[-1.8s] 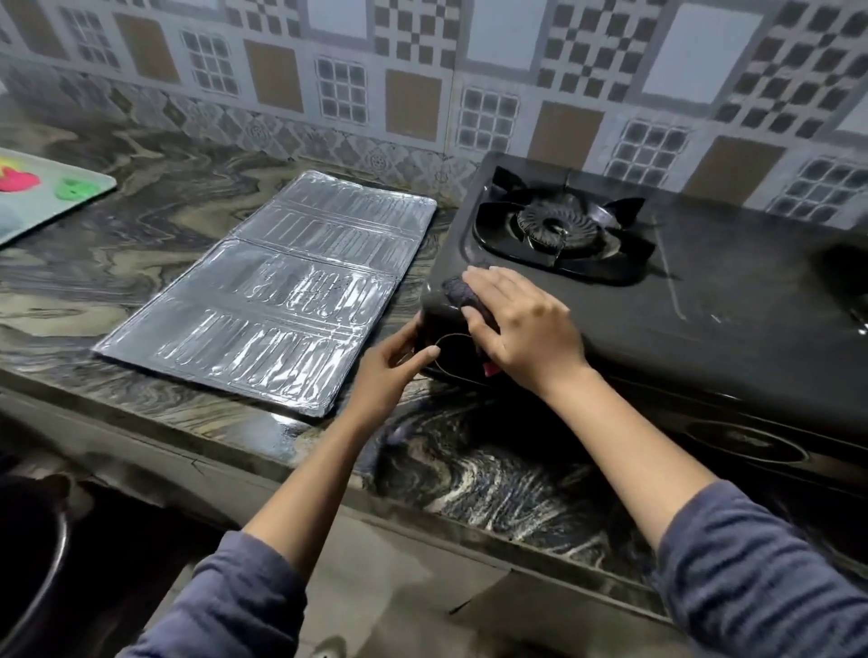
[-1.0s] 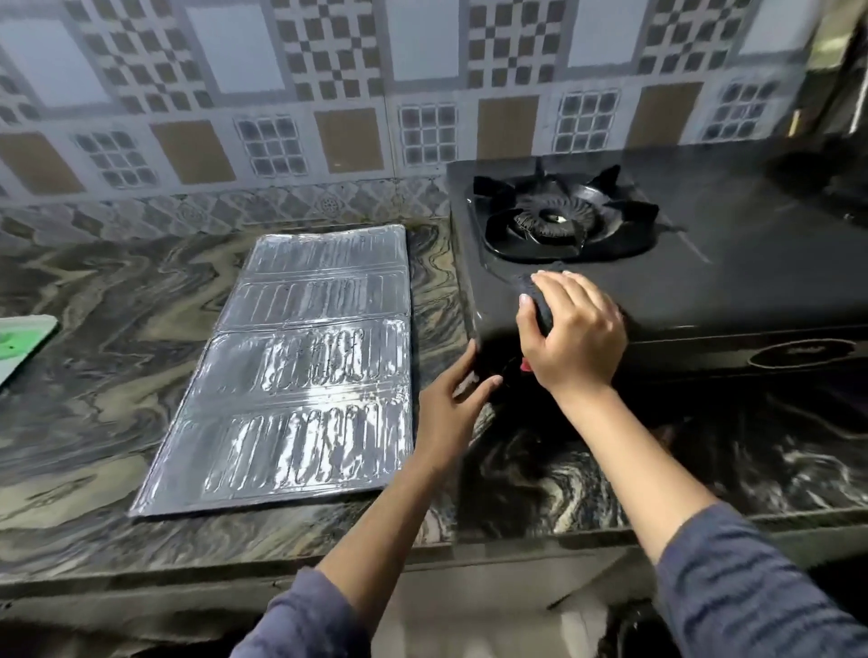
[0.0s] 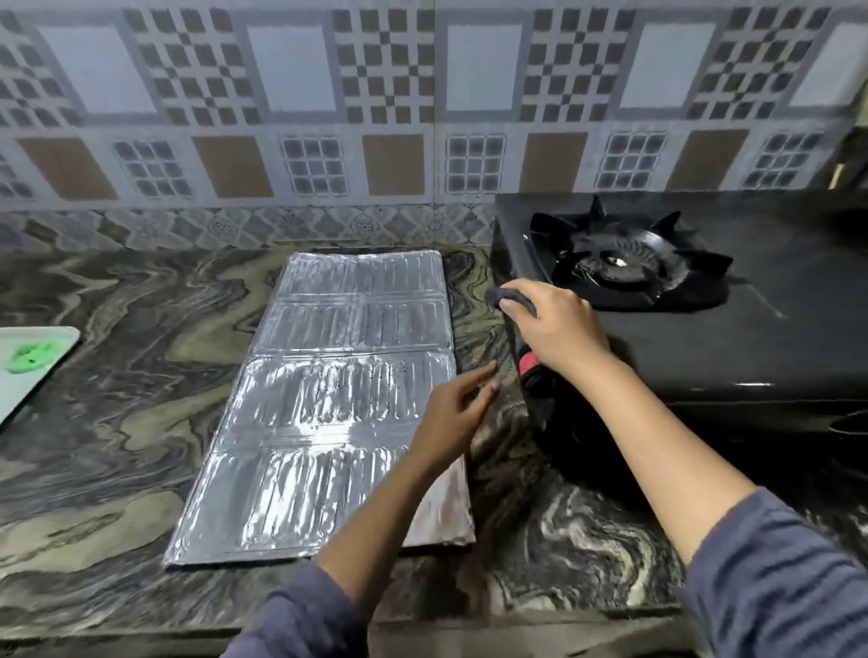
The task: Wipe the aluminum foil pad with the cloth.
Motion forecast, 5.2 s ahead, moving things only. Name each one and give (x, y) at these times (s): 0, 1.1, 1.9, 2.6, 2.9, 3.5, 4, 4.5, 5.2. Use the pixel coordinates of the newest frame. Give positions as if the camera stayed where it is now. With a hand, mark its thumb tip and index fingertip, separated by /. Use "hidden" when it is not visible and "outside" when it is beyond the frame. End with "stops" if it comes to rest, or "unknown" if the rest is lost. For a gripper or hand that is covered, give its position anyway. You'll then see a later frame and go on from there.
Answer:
dark grey cloth with red trim: (523, 326) (417, 307) (370, 282) (298, 290) (299, 298) (320, 309) (399, 313) (374, 324) (350, 322)
left hand: (497, 385)/(496, 365) (283, 322)/(276, 306) (279, 317)/(275, 307) (279, 322)/(273, 302) (281, 323)/(271, 302) (282, 324)/(271, 303) (282, 324)/(272, 305) (281, 326)/(275, 307) (268, 345)/(255, 318)
right hand: (505, 296)/(498, 288) (412, 280)/(425, 273) (356, 263)/(378, 248) (274, 277)/(276, 260) (278, 291)/(266, 279) (299, 303)/(286, 292) (386, 291)/(393, 279) (359, 306)/(382, 288) (330, 306)/(348, 288)

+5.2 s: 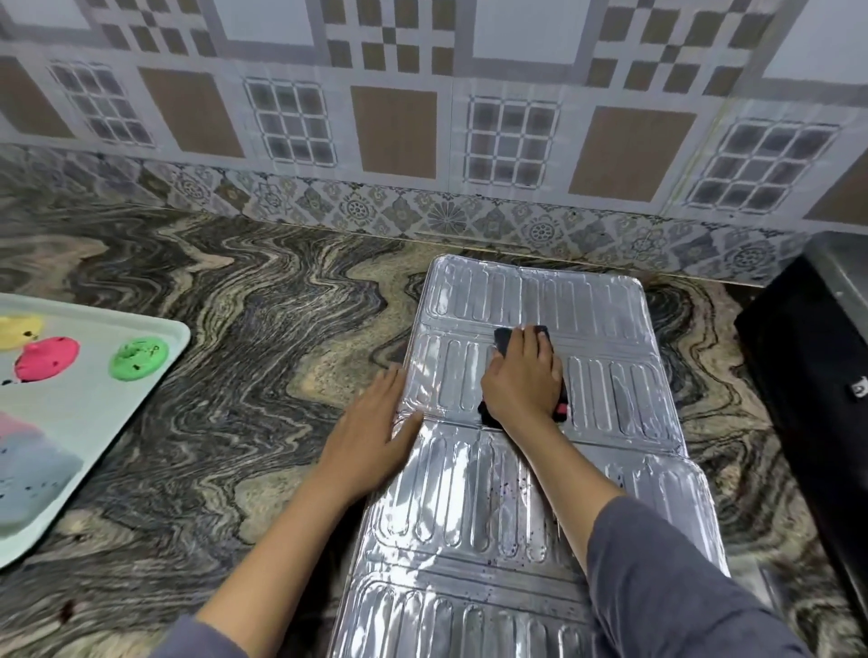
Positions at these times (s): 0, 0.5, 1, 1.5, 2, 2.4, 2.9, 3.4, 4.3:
dark grey cloth with red trim: (522, 376) (446, 364) (495, 378) (591, 384) (623, 431) (667, 428) (632, 474) (548, 425) (551, 495)
left hand: (426, 408)/(406, 358) (414, 418)/(397, 372) (414, 417)/(395, 371) (416, 418)/(397, 372) (415, 418)/(396, 373) (414, 417)/(394, 374) (415, 417)/(396, 374) (415, 416)/(396, 374) (403, 413)/(397, 373)
right hand: (500, 349)/(522, 323) (417, 345)/(420, 314) (469, 367)/(453, 337) (589, 348)/(586, 336) (626, 396)/(618, 392) (683, 382)/(673, 374) (628, 436)/(652, 412) (520, 395)/(544, 369) (531, 478)/(524, 427)

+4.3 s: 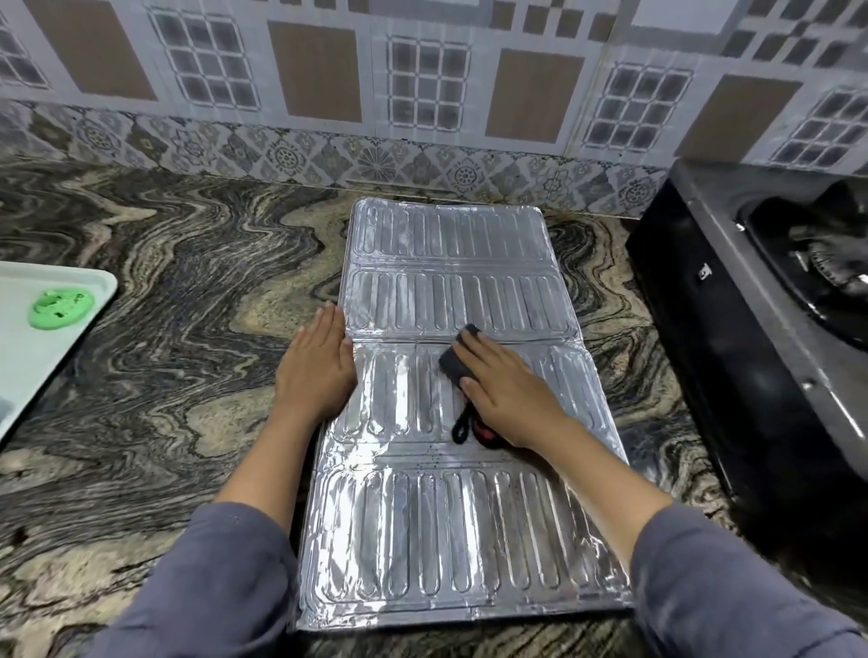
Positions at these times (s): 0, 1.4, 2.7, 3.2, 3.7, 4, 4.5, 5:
dark grey cloth with red trim: (480, 388) (515, 405) (398, 468) (543, 479) (567, 521) (509, 532) (506, 532) (409, 542)
left hand: (347, 336)/(338, 303) (356, 461)/(331, 413) (323, 521)/(301, 461) (324, 525)/(302, 465) (324, 525)/(303, 463) (325, 527)/(305, 465) (343, 655)/(310, 532) (355, 657)/(309, 528)
right hand: (463, 375)/(456, 336) (495, 386)/(520, 352) (375, 469)/(352, 424) (521, 461)/(515, 414) (542, 499)/(566, 454) (481, 515)/(508, 462) (479, 516)/(504, 461) (373, 539)/(369, 474)

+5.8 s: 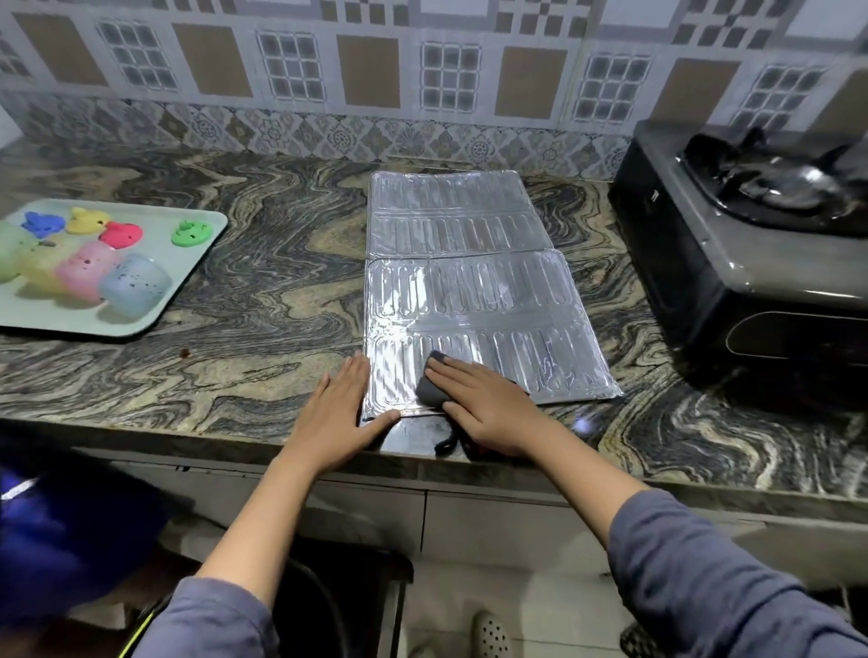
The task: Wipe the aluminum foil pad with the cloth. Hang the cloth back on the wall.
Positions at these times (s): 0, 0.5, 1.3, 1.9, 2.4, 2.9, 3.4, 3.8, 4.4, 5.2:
dark grey cloth with red trim: (458, 399) (525, 395) (561, 386) (557, 390) (540, 398) (526, 316) (530, 230) (600, 184) (663, 48) outside
left hand: (402, 412)/(367, 350) (404, 412)/(367, 350) (397, 403)/(361, 360) (394, 406)/(363, 371) (392, 416)/(385, 401) (512, 262)/(527, 257) (548, 138)/(549, 135) (651, 74)/(639, 74) outside outside
right hand: (447, 401)/(429, 364) (512, 386)/(508, 351) (558, 378)/(586, 343) (559, 369)/(587, 356) (545, 364)/(553, 354) (554, 263)/(549, 244) (606, 145)/(600, 87) (728, 1)/outside outside outside

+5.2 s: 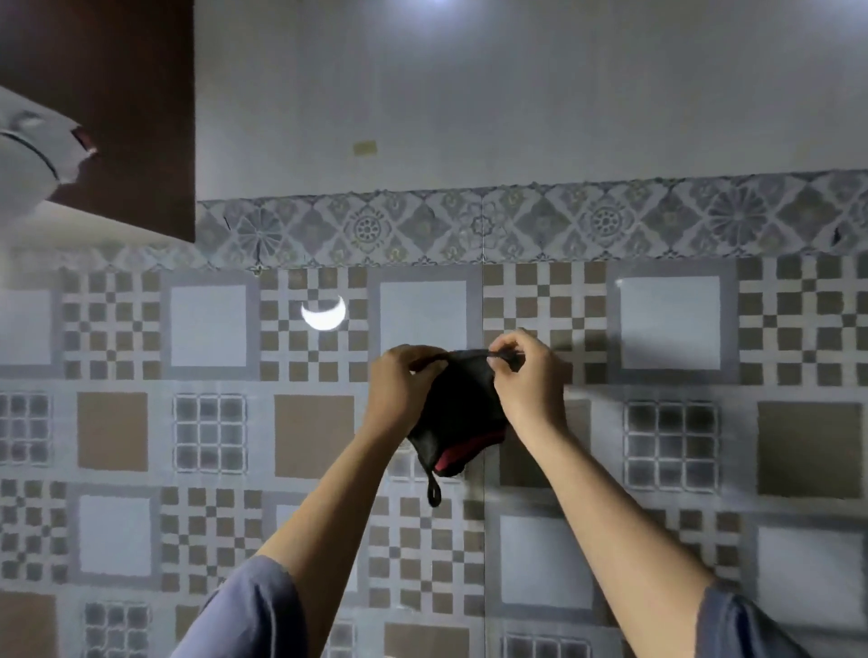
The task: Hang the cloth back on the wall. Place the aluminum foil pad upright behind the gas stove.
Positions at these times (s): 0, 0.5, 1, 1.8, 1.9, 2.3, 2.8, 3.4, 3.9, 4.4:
left hand: (438, 358)/(444, 347) (438, 392)/(444, 370) (444, 403)/(445, 381) (349, 441)/(341, 415) (300, 496)/(293, 466) outside outside outside outside outside
right hand: (498, 358)/(490, 353) (462, 392)/(472, 374) (462, 393)/(472, 383) (402, 425)/(401, 394) (368, 478)/(362, 442) outside outside outside outside outside

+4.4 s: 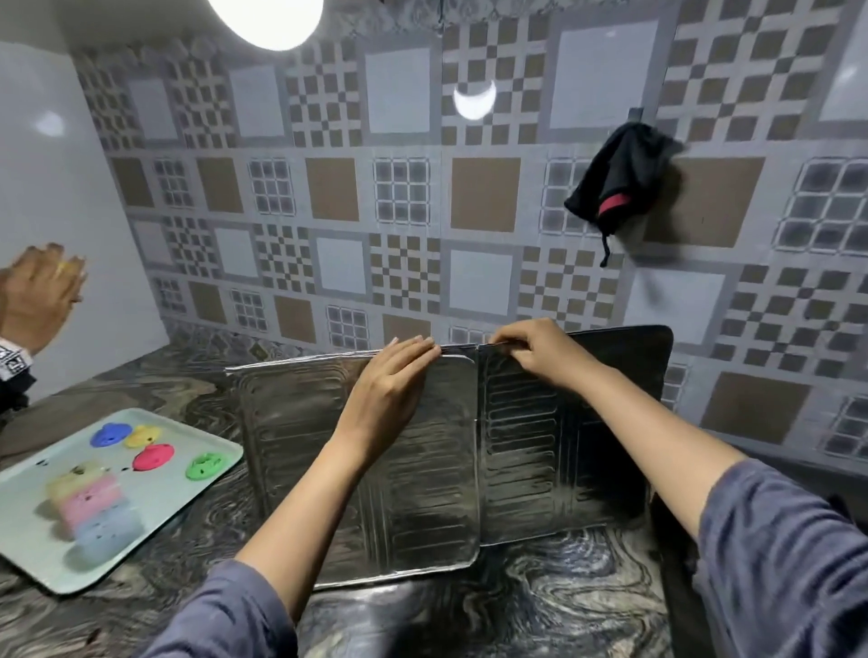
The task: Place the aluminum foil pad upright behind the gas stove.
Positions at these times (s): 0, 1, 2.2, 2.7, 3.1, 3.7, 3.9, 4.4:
ribbed aluminum foil pad: (468, 450) (632, 391) (809, 397) (857, 402) (861, 401) outside stops
left hand: (419, 371)/(433, 348) (564, 347)/(561, 354) (673, 346)/(616, 331) (679, 341)/(675, 324) (663, 355)/(671, 326) (677, 317)/(674, 309) (680, 320)/(682, 310) (675, 320)/(667, 311)
right hand: (507, 351)/(489, 355) (677, 330)/(654, 323) (758, 342)/(721, 324) (813, 343)/(772, 326) (782, 336)/(746, 307) (811, 332)/(777, 318) (807, 326)/(786, 320) (790, 326)/(784, 322)

